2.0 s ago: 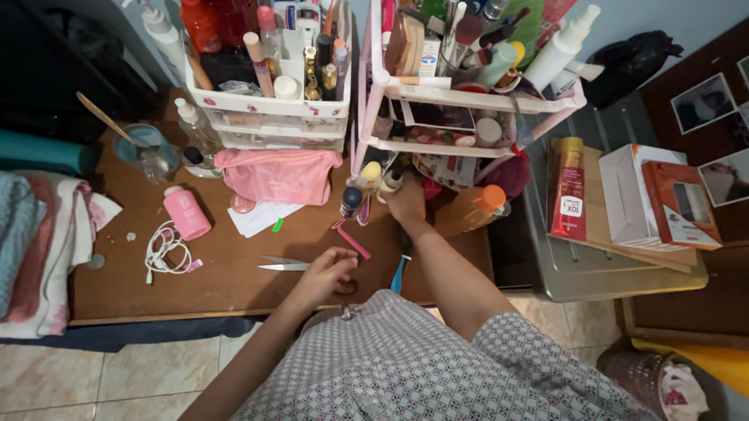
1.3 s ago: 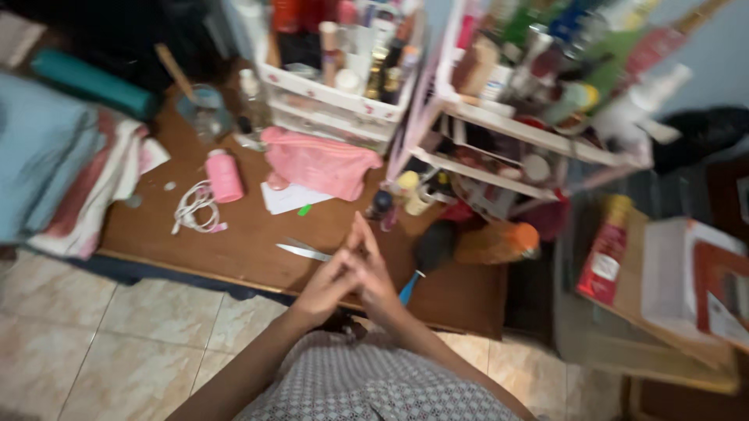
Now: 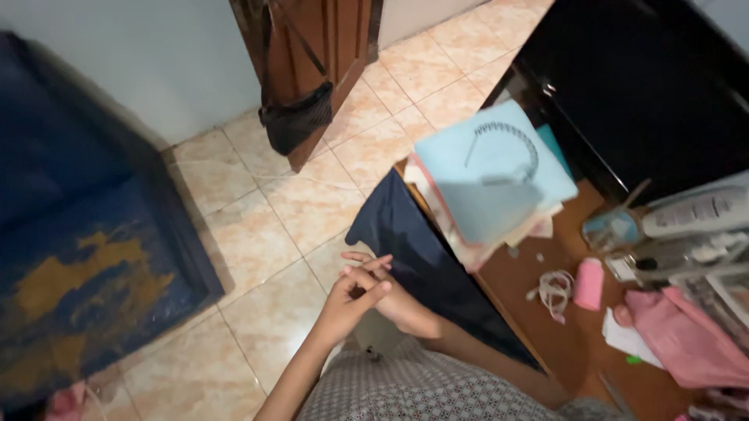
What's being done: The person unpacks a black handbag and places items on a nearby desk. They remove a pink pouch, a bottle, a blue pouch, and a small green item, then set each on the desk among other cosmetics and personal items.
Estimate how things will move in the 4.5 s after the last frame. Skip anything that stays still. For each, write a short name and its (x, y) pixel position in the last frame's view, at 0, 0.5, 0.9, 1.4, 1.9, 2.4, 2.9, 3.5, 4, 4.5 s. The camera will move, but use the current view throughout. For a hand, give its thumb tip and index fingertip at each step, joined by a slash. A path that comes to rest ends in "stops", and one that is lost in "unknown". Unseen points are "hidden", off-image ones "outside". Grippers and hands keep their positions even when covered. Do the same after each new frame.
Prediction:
left hand: (386, 285)/(389, 261) (342, 110)/(347, 83) (337, 3)/outside outside outside outside outside outside outside outside
right hand: (350, 270)/(343, 260) (335, 80)/(322, 83) (338, 8)/(341, 11) outside outside outside outside outside outside outside

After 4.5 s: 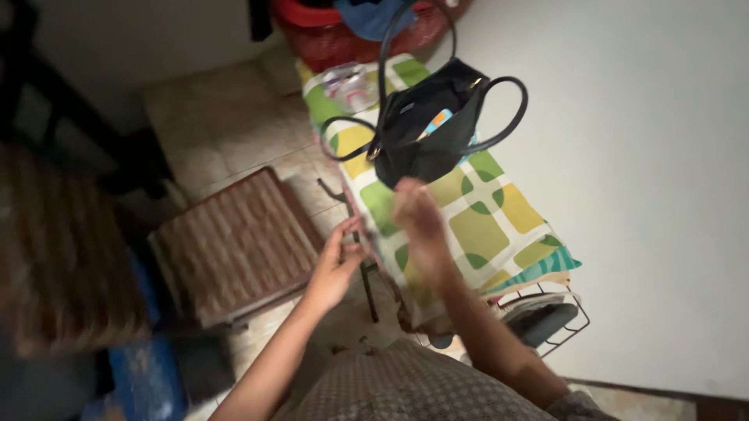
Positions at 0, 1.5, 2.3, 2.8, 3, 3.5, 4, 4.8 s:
black handbag: (427, 126) (443, 125) (448, 138) (443, 111) (433, 108) (433, 108) (433, 108) hidden
light blue patterned folding fan: (437, 123) (437, 123) (413, 62) (428, 71) (421, 55) (492, 70) (547, 262) outside
blue and white striped zip wallet: hidden (413, 134) (423, 151) (427, 132) (438, 96) (450, 121) (479, 292) outside
left hand: (363, 253)/(357, 220) (413, 124)/(416, 94) (403, 86)/(396, 88) (409, 94)/(406, 90) (408, 80)/(406, 85) (439, 116)/(450, 94) (493, 271)/(506, 286) outside
right hand: (399, 202)/(394, 189) (422, 124)/(423, 134) (419, 162)/(447, 155) (420, 138)/(439, 123) (437, 94)/(450, 90) (470, 126)/(471, 129) (557, 307)/(537, 274) outside

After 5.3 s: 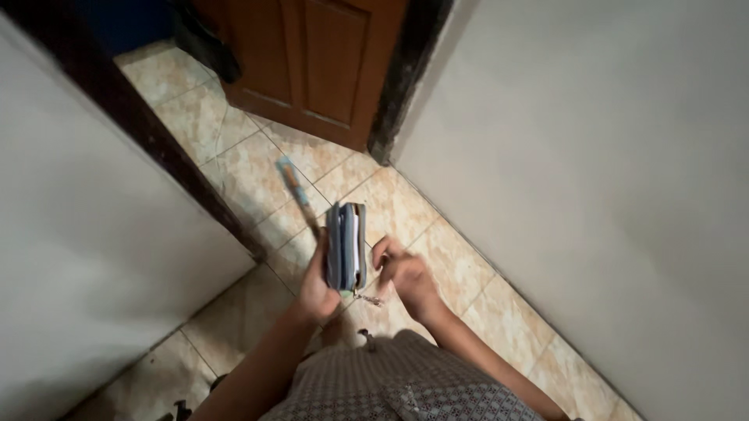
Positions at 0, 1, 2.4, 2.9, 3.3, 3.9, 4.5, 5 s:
light blue patterned folding fan: (298, 196) (202, 25) outside outside outside outside outside outside
blue and white striped zip wallet: (346, 247) outside outside outside outside outside outside outside
left hand: (323, 229)/(354, 232) outside/(233, 8) outside outside outside outside outside outside
right hand: (376, 289)/(371, 274) outside/(254, 4) outside outside outside outside outside outside

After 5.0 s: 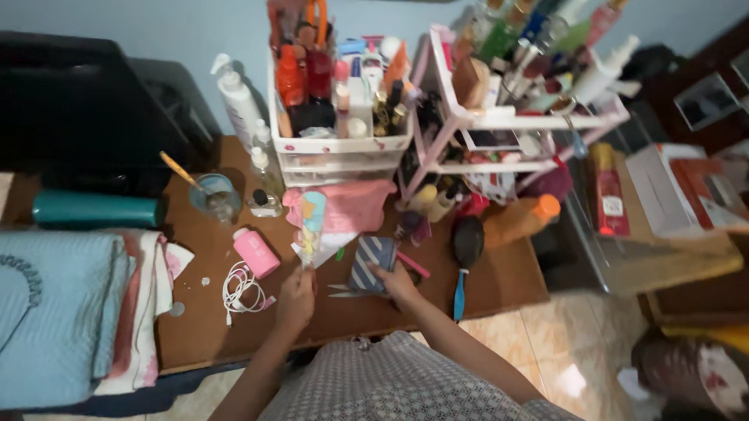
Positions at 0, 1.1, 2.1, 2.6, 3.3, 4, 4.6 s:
light blue patterned folding fan: (310, 228) (337, 266) (352, 160) (354, 159) (385, 113) (368, 169) (356, 156)
blue and white striped zip wallet: (372, 264) (374, 249) stops
clear plastic organizer drawer: (343, 161) (346, 178) stops
left hand: (307, 267)/(311, 286) (319, 295)/(318, 303) (316, 160)/(309, 148) (310, 172)/(319, 164) (330, 192)/(332, 180) (334, 192)/(319, 164) (357, 211)/(353, 188)
right hand: (371, 263)/(373, 256) (348, 212)/(345, 208) (388, 174)/(388, 170) (382, 173)/(383, 170) (388, 166)/(390, 150) (394, 188)/(385, 198) (387, 177)/(373, 171)

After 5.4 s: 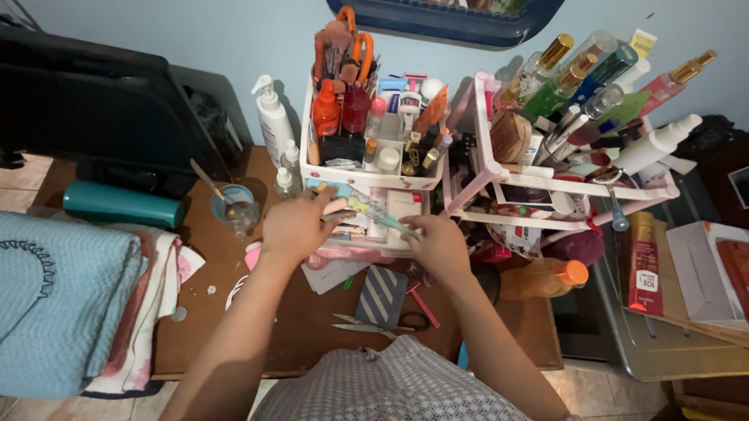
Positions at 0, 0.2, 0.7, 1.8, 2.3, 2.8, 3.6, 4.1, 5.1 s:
beige concealer tube with pink cap: (334, 207) (334, 204) hidden (383, 143) (370, 138) stops
left hand: (338, 221)/(331, 191) (337, 220)/(330, 184) (371, 247)/(364, 222) (320, 229)/(300, 208) (308, 233)/(292, 208) (321, 248)/(297, 212) (339, 234)/(337, 186) (345, 240)/(336, 228) (367, 234)/(341, 186)
right hand: (402, 237)/(401, 219) (400, 233)/(399, 225) (385, 254)/(376, 231) (366, 167)/(374, 165) (367, 160)/(374, 160) (375, 263)/(384, 261) (377, 219)/(393, 213) (391, 220)/(399, 208) (386, 227)/(390, 214)

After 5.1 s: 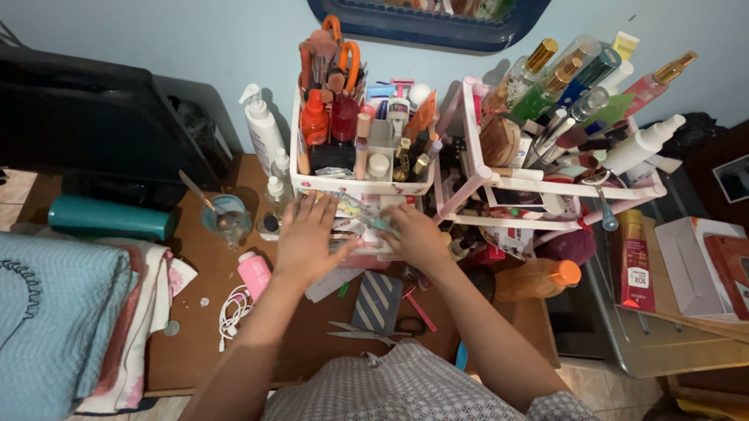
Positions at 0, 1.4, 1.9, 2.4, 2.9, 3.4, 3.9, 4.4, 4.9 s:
clear plastic organizer drawer: (357, 228) (361, 204) (354, 208) (354, 208) (354, 208) hidden hidden hidden hidden
left hand: (360, 240)/(333, 193) (338, 199)/(330, 178) (339, 285)/(317, 255) (259, 359)/(224, 337) outside outside outside outside outside
right hand: (380, 233)/(383, 219) (393, 208)/(384, 200) (355, 289)/(363, 262) (282, 329)/(278, 289) outside outside outside outside outside

